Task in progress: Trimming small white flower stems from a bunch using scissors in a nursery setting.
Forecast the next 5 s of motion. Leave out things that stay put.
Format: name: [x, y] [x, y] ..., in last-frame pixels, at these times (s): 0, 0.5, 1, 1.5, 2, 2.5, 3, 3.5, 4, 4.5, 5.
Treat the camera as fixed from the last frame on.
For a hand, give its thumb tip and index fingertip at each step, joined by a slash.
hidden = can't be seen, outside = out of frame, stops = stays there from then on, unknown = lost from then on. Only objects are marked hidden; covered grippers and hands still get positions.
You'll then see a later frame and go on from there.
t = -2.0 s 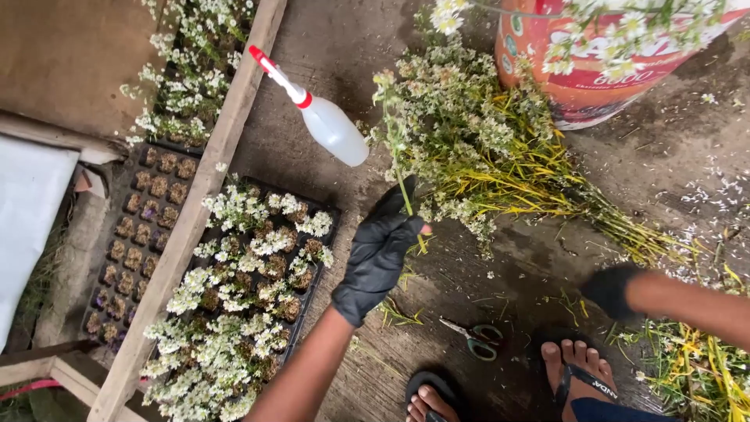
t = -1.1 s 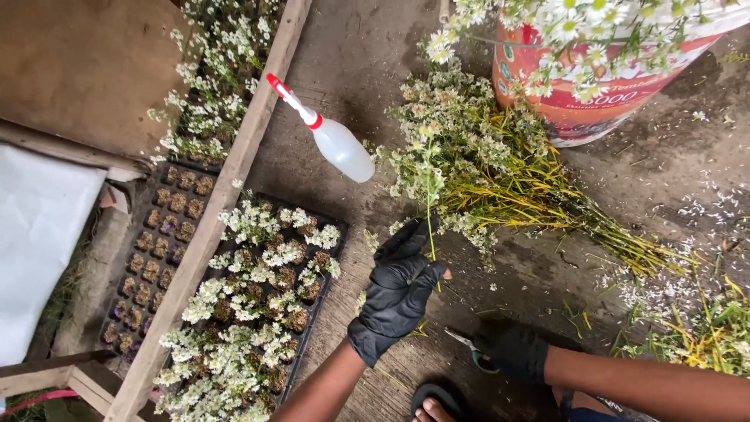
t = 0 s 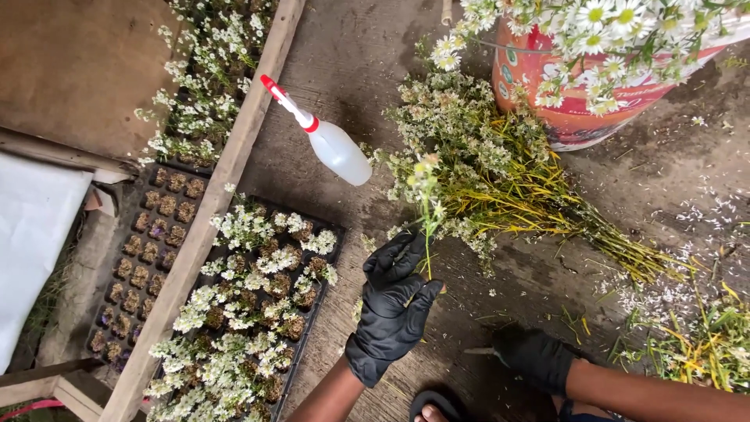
teal-handled scissors: [490, 353] [496, 338] [521, 289] [496, 282] [500, 290] [493, 303] [478, 319] [478, 318] [483, 313] [502, 302] [528, 301]
long-stemmed white flower sprig: [427, 213] [434, 226] [425, 235] [448, 256] [451, 259] [450, 273] [435, 296] [438, 298] [437, 302] [449, 314] [449, 314]
left hand: [438, 281]/[440, 267] [445, 295]/[444, 289] [436, 303]/[447, 302] [462, 316]/[464, 294] [470, 321]/[470, 293] [452, 313]/[441, 281] [405, 280]/[406, 265] [400, 303]/[419, 288] [419, 280]/[412, 258] [413, 283]/[417, 272] [416, 283]/[406, 254]
right hand: [500, 350]/[492, 331] [500, 342]/[491, 323] [527, 313]/[498, 287] [460, 312]/[457, 286] [460, 316]/[467, 295] [462, 321]/[467, 298] [461, 330]/[456, 311] [463, 330]/[459, 312] [473, 334]/[464, 305] [469, 316]/[455, 290] [462, 310]/[464, 308]

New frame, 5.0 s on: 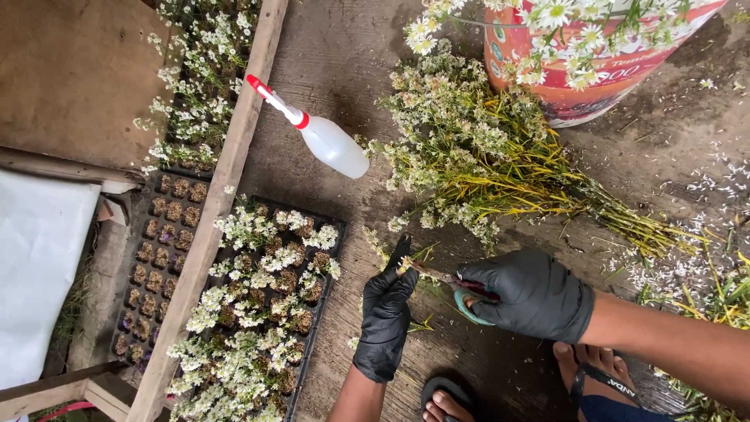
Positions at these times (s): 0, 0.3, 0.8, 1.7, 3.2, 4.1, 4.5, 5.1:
teal-handled scissors: [463, 292] [464, 290] [466, 289] [469, 287] [518, 325] [510, 334] stops
long-stemmed white flower sprig: [443, 300] [443, 300] [443, 300] [443, 300] [466, 346] [456, 321] [405, 319] [375, 350]
left hand: [416, 272]/[405, 243] [417, 272]/[406, 243] [418, 272]/[406, 244] [422, 275]/[411, 248] [454, 313]/[458, 312] [427, 317]/[428, 314] [323, 362]/[330, 364] [316, 374]/[314, 362]
right hand: [460, 297]/[463, 294] [460, 295]/[474, 297] [459, 295]/[479, 299] [466, 299]/[462, 293] [521, 341]/[518, 310] [483, 355]/[482, 356] [441, 342]/[457, 341] [455, 354]/[452, 344]

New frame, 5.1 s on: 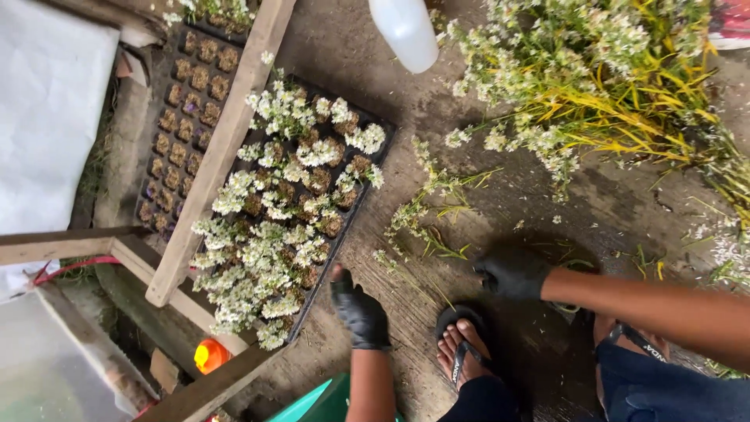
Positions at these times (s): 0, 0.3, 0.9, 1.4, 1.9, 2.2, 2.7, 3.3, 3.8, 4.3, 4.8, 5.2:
leafy white flower sprig: [454, 183] [454, 183] [454, 183] [451, 181] [463, 212] [484, 219] [492, 228] [469, 251] [472, 234] [464, 225] [458, 221] [448, 223]
small white flower sprig: [427, 161] [427, 161] [427, 161] [427, 161] [444, 179] [468, 183] [594, 172] stops
left hand: [338, 277]/[337, 265] [434, 269]/[395, 260] [418, 282]/[377, 265] [407, 270]/[373, 259] [424, 258]/[386, 253] [435, 254]/[426, 241] [494, 253]/[495, 241] [514, 275]/[519, 262] [506, 256]/[508, 255] [487, 246]/[485, 254] [486, 246]/[484, 253] [478, 242]/[478, 245]
right hand: [480, 286]/[480, 276] [490, 291]/[486, 278] [491, 263]/[506, 270] [489, 167]/[504, 183] [499, 217]/[535, 217] [523, 232]/[560, 242] [539, 243]/[537, 254] [516, 262]/[521, 274] [516, 267]/[520, 280] [514, 268]/[508, 256] [513, 265]/[512, 264] [539, 279]/[527, 274]

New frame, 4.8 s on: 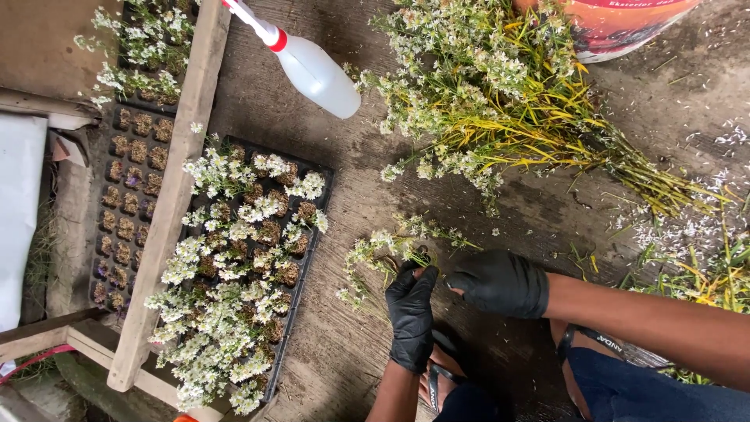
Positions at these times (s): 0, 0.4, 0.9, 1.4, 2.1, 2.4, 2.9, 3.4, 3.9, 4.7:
leafy white flower sprig: [404, 250] [396, 253] [404, 251] [411, 252] [421, 251] [407, 248] [416, 251] [422, 246] [416, 247] [424, 241]
left hand: [433, 269]/[431, 278] [424, 267]/[425, 270] [435, 267]/[433, 262] [445, 275]/[442, 269] [450, 276]/[445, 272] [438, 270]/[434, 278] [449, 273]/[449, 276] [444, 270]/[444, 267] [448, 266]/[450, 264] [434, 266]/[434, 256]
right hand: [454, 287]/[454, 286] [488, 292]/[475, 290] [477, 271]/[468, 262] [459, 277]/[459, 282] [464, 284]/[472, 290] [540, 258]/[541, 260] [458, 264]/[447, 259] [464, 273]/[456, 273] [481, 273]/[493, 280] [468, 276]/[468, 273]

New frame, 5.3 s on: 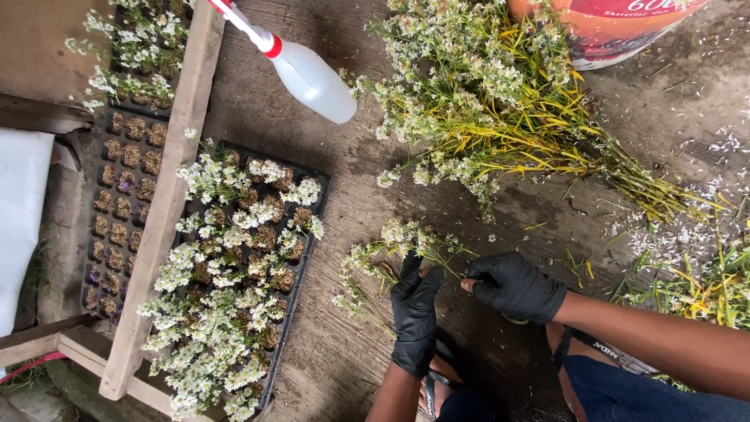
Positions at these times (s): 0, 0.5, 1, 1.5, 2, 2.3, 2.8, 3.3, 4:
leafy white flower sprig: [422, 247] [422, 245] [427, 229] [435, 221] [434, 223] [424, 242] [414, 239] [416, 237] [428, 239]
left hand: [436, 271]/[437, 266] [450, 276]/[449, 282] [475, 290]/[472, 288] [475, 291]/[470, 290] [479, 297]/[479, 284] [461, 284]/[445, 259] [444, 273]/[446, 266] [448, 273]/[447, 270] [460, 275]/[458, 271]
right hand: [463, 283]/[464, 282] [461, 281]/[473, 288] [463, 268]/[462, 279] [464, 270]/[473, 283] [468, 269]/[471, 278] [469, 282]/[464, 285] [506, 278]/[493, 276] [500, 260]/[505, 254] [449, 261]/[447, 262]

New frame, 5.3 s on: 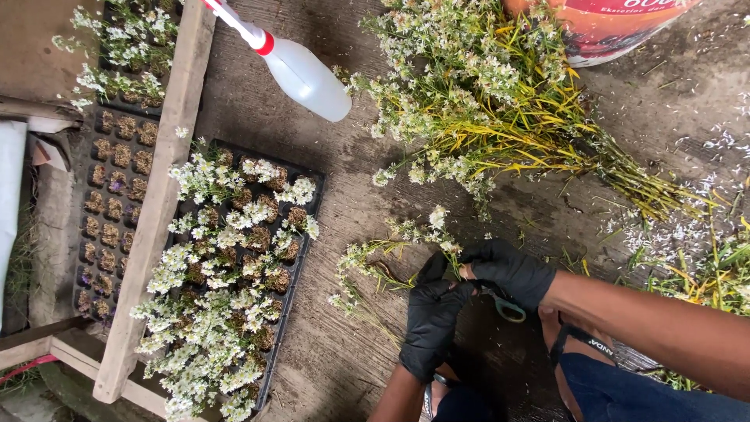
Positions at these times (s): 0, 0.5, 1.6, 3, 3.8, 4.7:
teal-handled scissors: [504, 304] [504, 304] [498, 290] [496, 281] [476, 280] [481, 279]
leafy white flower sprig: [444, 239] [430, 239] [408, 234] [404, 239] [411, 238] [412, 238]
left hand: [470, 285]/[470, 281] [462, 281]/[460, 272] [446, 270]/[437, 271] stops
right hand: [461, 271]/[462, 279] [471, 272]/[469, 276] [509, 297]/[502, 288] [505, 288]/[495, 253] [488, 288]/[475, 260] [491, 286]/[476, 273]

